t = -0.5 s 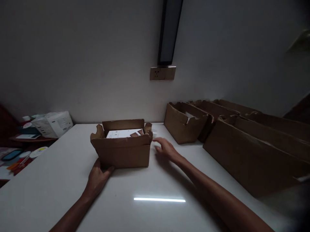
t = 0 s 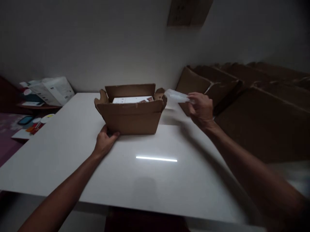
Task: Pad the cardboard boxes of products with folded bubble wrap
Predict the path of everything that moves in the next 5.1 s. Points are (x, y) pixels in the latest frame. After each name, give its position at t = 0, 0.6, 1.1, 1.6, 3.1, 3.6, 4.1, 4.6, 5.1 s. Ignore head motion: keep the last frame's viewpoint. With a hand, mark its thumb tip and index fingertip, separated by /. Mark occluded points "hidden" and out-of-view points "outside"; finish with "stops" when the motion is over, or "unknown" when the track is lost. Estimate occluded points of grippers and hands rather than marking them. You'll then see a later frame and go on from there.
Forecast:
open cardboard box with white product carton: (132, 111) (131, 108) (138, 101) stops
bubble wrap sheet: (177, 97) (181, 137) (177, 137) (186, 152) (149, 209) (159, 170) (163, 161) (160, 167) (160, 176)
left hand: (118, 132)/(113, 127) (120, 128)/(115, 123) (120, 120)/(116, 113) (155, 156)/(149, 130) (143, 204)/(143, 206) (140, 167)/(147, 164) (137, 190)/(154, 181) (149, 178)/(154, 170) (152, 187)/(156, 176)
right hand: (184, 106)/(182, 101) (155, 136)/(152, 119) (186, 151)/(180, 138) (201, 153)/(189, 144) (160, 160)/(154, 158) (187, 150)/(183, 135) (163, 195)/(155, 185) (173, 197)/(166, 188) (175, 198)/(168, 187)

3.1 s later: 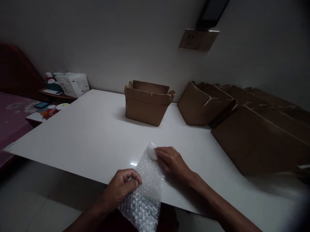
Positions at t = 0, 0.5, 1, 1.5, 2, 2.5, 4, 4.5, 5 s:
open cardboard box with white product carton: (148, 104) (148, 104) (148, 104) (148, 104) (148, 104) (148, 104) (155, 138) (148, 139) (150, 139)
bubble wrap sheet: (144, 188) (157, 159) (161, 154) (157, 157) (157, 164) (153, 163) hidden (147, 138) (141, 137)
left hand: (140, 183)/(140, 186) (142, 154)/(146, 155) (135, 175)/(151, 168) (147, 166)/(152, 161) (148, 174)/(154, 165) (145, 168)/(138, 150) (131, 141)/(142, 143) (123, 143)/(133, 143) (128, 138)/(136, 140)
right hand: (159, 154)/(153, 153) (182, 145)/(181, 134) (157, 182)/(151, 173) (166, 184)/(161, 174) (167, 185)/(162, 174) (163, 174)/(159, 166) unknown

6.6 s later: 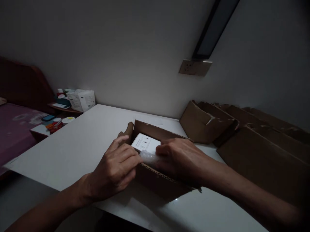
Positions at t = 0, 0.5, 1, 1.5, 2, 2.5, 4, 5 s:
open cardboard box with white product carton: (159, 162) (157, 162) (155, 160) (174, 159) (186, 183) (253, 184) (255, 166) (255, 166)
bubble wrap sheet: (149, 157) (146, 157) (150, 158) (171, 159) (178, 187) hidden hidden hidden
left hand: (133, 162)/(143, 163) (134, 160)/(144, 162) (119, 158)/(116, 141) (147, 163)/(143, 146) (153, 179)/(149, 160) (208, 169)/(199, 153) (215, 191)/(217, 164) (271, 140)/(249, 131)
right hand: (158, 159)/(161, 160) (156, 158)/(161, 163) (226, 190)/(221, 183) (194, 194)/(190, 186) (213, 231)/(211, 206) outside/(278, 223) (238, 152)/(226, 148) (303, 129)/(296, 136)

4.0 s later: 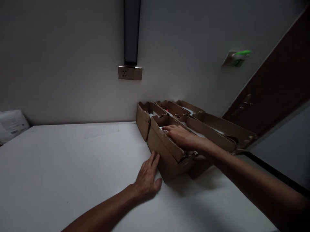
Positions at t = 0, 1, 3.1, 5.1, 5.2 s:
bunch of bubble wrap pieces: hidden (172, 130) (127, 128) (80, 123) (83, 118)
left hand: (159, 181)/(158, 155) (166, 130)/(160, 124) (122, 126)/(122, 122) (87, 124)/(88, 117) (91, 127)/(93, 116)
right hand: (168, 140)/(161, 138) (190, 113)/(190, 118) unknown

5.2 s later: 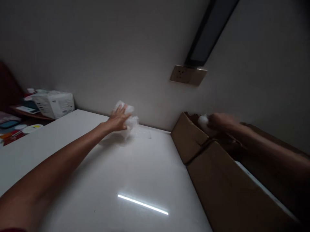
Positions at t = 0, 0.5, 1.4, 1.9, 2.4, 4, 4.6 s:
open cardboard box with white product carton: (235, 190) (235, 190) (235, 190) (246, 202) (125, 222) (126, 157) (123, 157)
bunch of bubble wrap pieces: (126, 119) (122, 127) stops
bubble wrap strip: (203, 121) (140, 135) (140, 135) (140, 135) (140, 135) (163, 136) (175, 189)
left hand: (127, 129)/(131, 117) (108, 149)/(113, 135) (124, 147)/(128, 142) (125, 200)/(131, 200) outside/(75, 202) (96, 172)/(97, 158) (93, 170)/(95, 161)
right hand: (210, 122)/(212, 124) (146, 114)/(149, 115) (138, 162)/(137, 153) (256, 204)/(258, 209) unknown

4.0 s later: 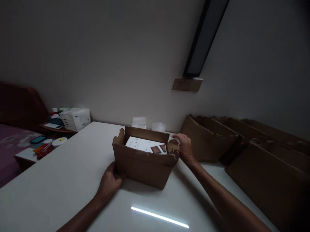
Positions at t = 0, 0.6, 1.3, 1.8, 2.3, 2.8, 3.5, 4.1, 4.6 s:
open cardboard box with white product carton: (145, 158) (145, 157) (144, 149) stops
bubble wrap strip: (173, 139) (191, 180) (188, 204) outside outside outside outside outside outside
left hand: (123, 172)/(121, 161) (121, 171)/(119, 164) (123, 174)/(122, 158) (128, 211)/(133, 200) (167, 220)/(171, 206) (159, 221)/(169, 214) outside outside outside/(163, 229)
right hand: (170, 140)/(170, 136) (163, 176)/(163, 163) (173, 167)/(169, 156) outside/(186, 215) outside outside outside outside outside

